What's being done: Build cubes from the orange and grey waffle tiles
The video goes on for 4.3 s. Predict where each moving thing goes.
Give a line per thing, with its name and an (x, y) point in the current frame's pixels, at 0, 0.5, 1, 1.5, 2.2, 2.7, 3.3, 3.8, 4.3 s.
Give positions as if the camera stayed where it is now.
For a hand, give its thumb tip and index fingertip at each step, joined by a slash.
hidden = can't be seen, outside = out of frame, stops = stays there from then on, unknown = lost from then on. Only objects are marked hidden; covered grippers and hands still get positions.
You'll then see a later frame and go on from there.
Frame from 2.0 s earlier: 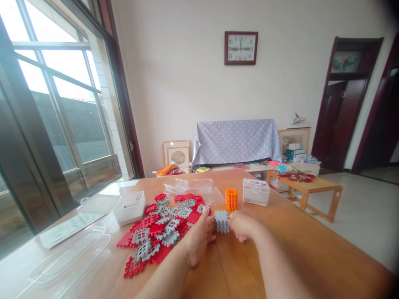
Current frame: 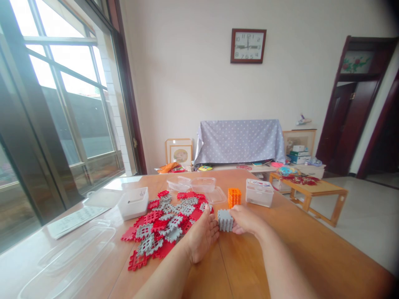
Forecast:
left hand: (206, 207)/(215, 215) (208, 207)/(217, 215) (208, 208)/(217, 215) (204, 209)/(206, 211) (187, 225)/(184, 218) (173, 203)/(173, 202) (163, 198)/(161, 200) (195, 226)/(186, 203) (182, 220)/(181, 213)
right hand: (228, 212)/(229, 218) (229, 209)/(230, 217) (232, 207)/(232, 214) (224, 200)/(222, 203) (191, 260)/(195, 243) (192, 244)/(191, 231) (200, 240)/(193, 240) (202, 227)/(197, 228) (201, 227)/(197, 229)

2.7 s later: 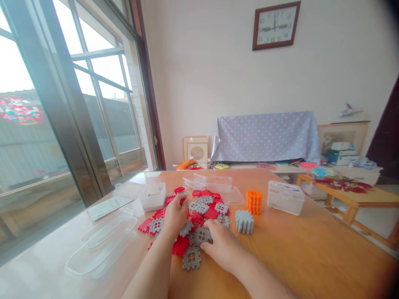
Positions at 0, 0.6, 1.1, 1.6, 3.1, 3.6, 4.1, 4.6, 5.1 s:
solid grey waffle tile: hidden hidden hidden hidden (192, 203) (216, 215) (242, 209) (243, 214) (243, 216)
left hand: (188, 200)/(188, 199) (178, 195)/(177, 196) (209, 225)/(201, 201) (197, 218)/(195, 211) (191, 208)/(190, 200) (211, 213)/(213, 209) (209, 208)/(209, 207) (209, 209)/(208, 210) (209, 210)/(208, 210)
right hand: (206, 244)/(205, 231) (214, 241)/(207, 240) (217, 228)/(212, 229) (215, 228)/(211, 229) (221, 213)/(218, 215) (223, 226)/(217, 203) (244, 217)/(241, 204) (248, 220)/(243, 211) (249, 217)/(244, 206)

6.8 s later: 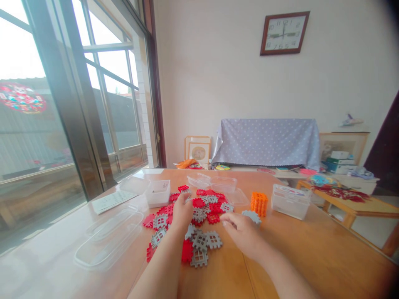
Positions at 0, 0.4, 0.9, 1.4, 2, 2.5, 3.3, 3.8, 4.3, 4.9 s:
left hand: (192, 203)/(191, 195) (203, 222)/(202, 210) (188, 206)/(190, 199) (178, 195)/(178, 195) (174, 194)/(180, 198) stops
right hand: (225, 223)/(219, 222) (220, 227)/(213, 212) (215, 223)/(212, 210) (206, 194)/(209, 194) (197, 202)/(197, 207) unknown

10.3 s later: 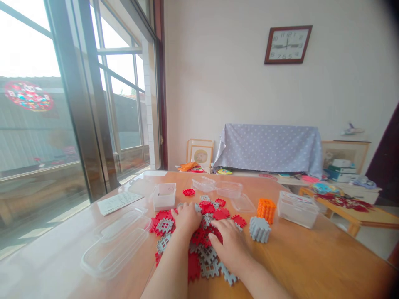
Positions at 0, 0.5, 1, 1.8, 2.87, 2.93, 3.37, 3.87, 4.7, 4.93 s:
solid grey waffle tile: hidden hidden hidden (214, 206) (230, 215) (231, 216) (256, 211) (257, 215) (260, 221) (260, 221)
left hand: (197, 212)/(195, 207) (194, 212)/(194, 206) (201, 214)/(201, 204) (214, 206)/(220, 199) (228, 213)/(222, 204) (229, 214)/(223, 204) (224, 205)/(218, 202) (217, 203)/(213, 204) (197, 208)/(192, 206) (200, 201)/(198, 204)
right hand: (213, 234)/(211, 224) (211, 233)/(211, 225) (212, 234)/(211, 226) (226, 216)/(226, 206) (230, 223)/(234, 204) (230, 224)/(232, 204) (253, 217)/(256, 200) unknown

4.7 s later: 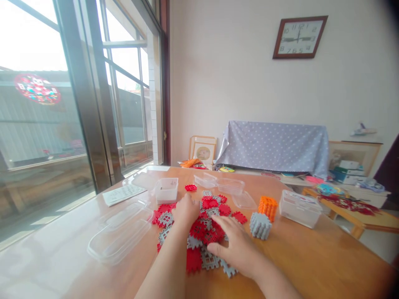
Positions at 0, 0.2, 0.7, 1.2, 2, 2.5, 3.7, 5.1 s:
solid grey waffle tile: hidden hidden hidden hidden hidden hidden (235, 208) (264, 213)
left hand: (198, 202)/(194, 200) (201, 196)/(200, 199) (190, 188)/(193, 192) (184, 191)/(187, 193) (207, 212)/(210, 207) (206, 202)/(208, 200) (232, 208)/(230, 202) (230, 205)/(226, 207)
right hand: (214, 245)/(214, 217) (211, 249)/(208, 224) (217, 238)/(210, 224) (220, 226)/(216, 228) (224, 224)/(221, 215) (224, 225)/(221, 213) (238, 217)/(238, 199) (269, 220)/(267, 208)

